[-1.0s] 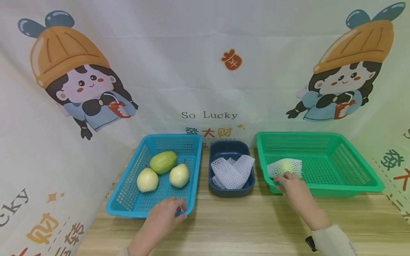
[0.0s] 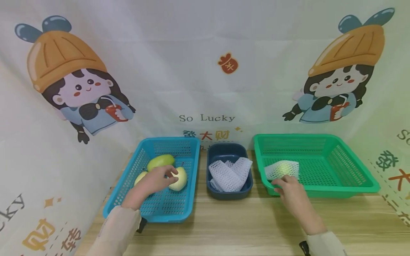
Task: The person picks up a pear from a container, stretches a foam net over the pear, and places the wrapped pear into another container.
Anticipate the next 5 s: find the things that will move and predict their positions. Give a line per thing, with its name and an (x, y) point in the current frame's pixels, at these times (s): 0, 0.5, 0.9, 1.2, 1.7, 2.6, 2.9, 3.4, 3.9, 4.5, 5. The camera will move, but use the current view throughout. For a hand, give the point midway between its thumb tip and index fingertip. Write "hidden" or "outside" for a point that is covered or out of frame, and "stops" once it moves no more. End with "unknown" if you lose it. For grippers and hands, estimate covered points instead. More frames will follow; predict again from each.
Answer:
pale yellow pear: (179, 179) (179, 179) (179, 179) (179, 179) (178, 179) (179, 177) (179, 169) (184, 159) (208, 175) (229, 217) (230, 230)
left hand: (176, 173) (175, 157) (175, 158) (179, 165) (179, 170) (180, 167) (180, 160) (182, 150) (206, 164) (229, 203) (229, 215)

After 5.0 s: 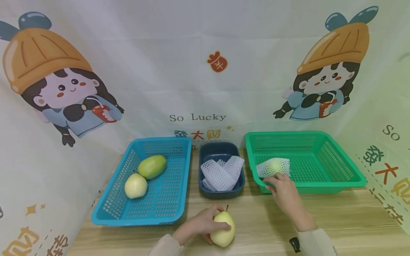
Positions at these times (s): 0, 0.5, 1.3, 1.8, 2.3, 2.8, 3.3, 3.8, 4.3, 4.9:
pale yellow pear: (222, 230) (225, 233) (227, 238) stops
left hand: (221, 214) (222, 218) (221, 218) (217, 214) (211, 206) (202, 200) (181, 203) (174, 211) stops
right hand: (255, 181) (255, 181) (255, 181) (255, 180) (254, 174) (235, 166) (223, 171) stops

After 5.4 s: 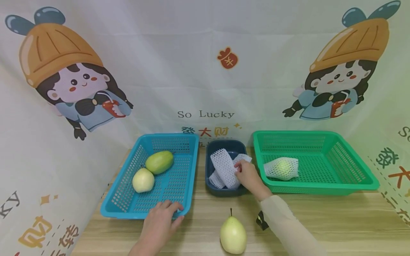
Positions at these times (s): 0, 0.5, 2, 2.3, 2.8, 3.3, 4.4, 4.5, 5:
white foam net sleeve: (224, 168) (225, 164) (226, 188) (227, 192) (229, 194) (229, 194) (231, 199) stops
left hand: (180, 207) (180, 207) (180, 207) (181, 207) (186, 206) (215, 224) (225, 228) stops
right hand: (229, 167) (230, 165) (232, 191) (232, 195) (233, 196) (232, 197) (232, 207) (232, 211) (235, 224)

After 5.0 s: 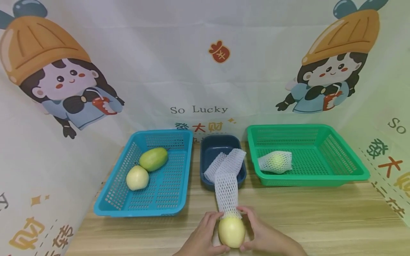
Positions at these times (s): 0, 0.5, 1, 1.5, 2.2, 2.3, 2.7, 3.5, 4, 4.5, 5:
pale yellow pear: (231, 231) (231, 230) (231, 230) (230, 229) (231, 227) (231, 227) (231, 228) (236, 229) (237, 227) (234, 224) (233, 223)
white foam net sleeve: (227, 195) (228, 194) (229, 195) (231, 197) (230, 197) (230, 197) (230, 199) (234, 196) stops
left hand: (221, 222) (222, 222) (221, 223) (220, 223) (218, 223) (218, 223) (220, 225) (224, 223) (225, 219) (221, 215) (220, 214)

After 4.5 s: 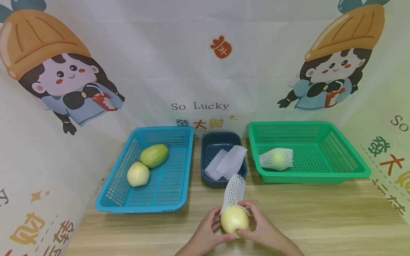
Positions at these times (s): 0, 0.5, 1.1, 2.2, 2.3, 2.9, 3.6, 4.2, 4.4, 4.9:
pale yellow pear: (234, 220) (234, 220) (232, 217) (231, 214) (231, 214) (231, 215) (220, 214) (215, 212) (217, 213) (225, 216)
white foam net sleeve: (234, 193) (234, 194) (233, 195) (233, 198) (233, 198) (232, 201) (222, 201) (215, 200) (216, 201) (222, 203)
left hand: (222, 212) (221, 211) (220, 211) (218, 210) (218, 210) (217, 216) (215, 207) (208, 205) (209, 206) (215, 212)
right hand: (230, 210) (229, 212) (230, 210) (230, 211) (231, 211) (229, 214) (227, 210) (214, 207) (214, 207) (221, 211)

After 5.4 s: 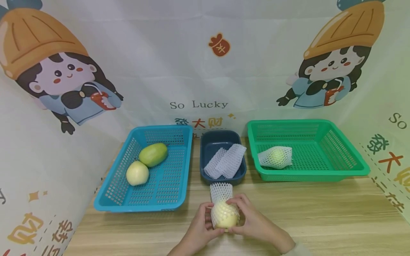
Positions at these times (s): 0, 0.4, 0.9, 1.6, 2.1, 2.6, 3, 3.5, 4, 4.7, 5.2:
white foam net sleeve: (223, 203) (223, 203) (225, 205) (225, 206) (224, 207) (224, 208) (225, 210) (220, 219) (221, 220) (225, 218) (228, 212)
left hand: (214, 211) (214, 209) (214, 209) (214, 210) (213, 212) (214, 213) (214, 211) (210, 198) (212, 199) (213, 197) (210, 196)
right hand: (221, 210) (222, 207) (224, 206) (225, 209) (225, 211) (224, 213) (225, 208) (222, 204) (218, 205) (220, 206) (223, 201)

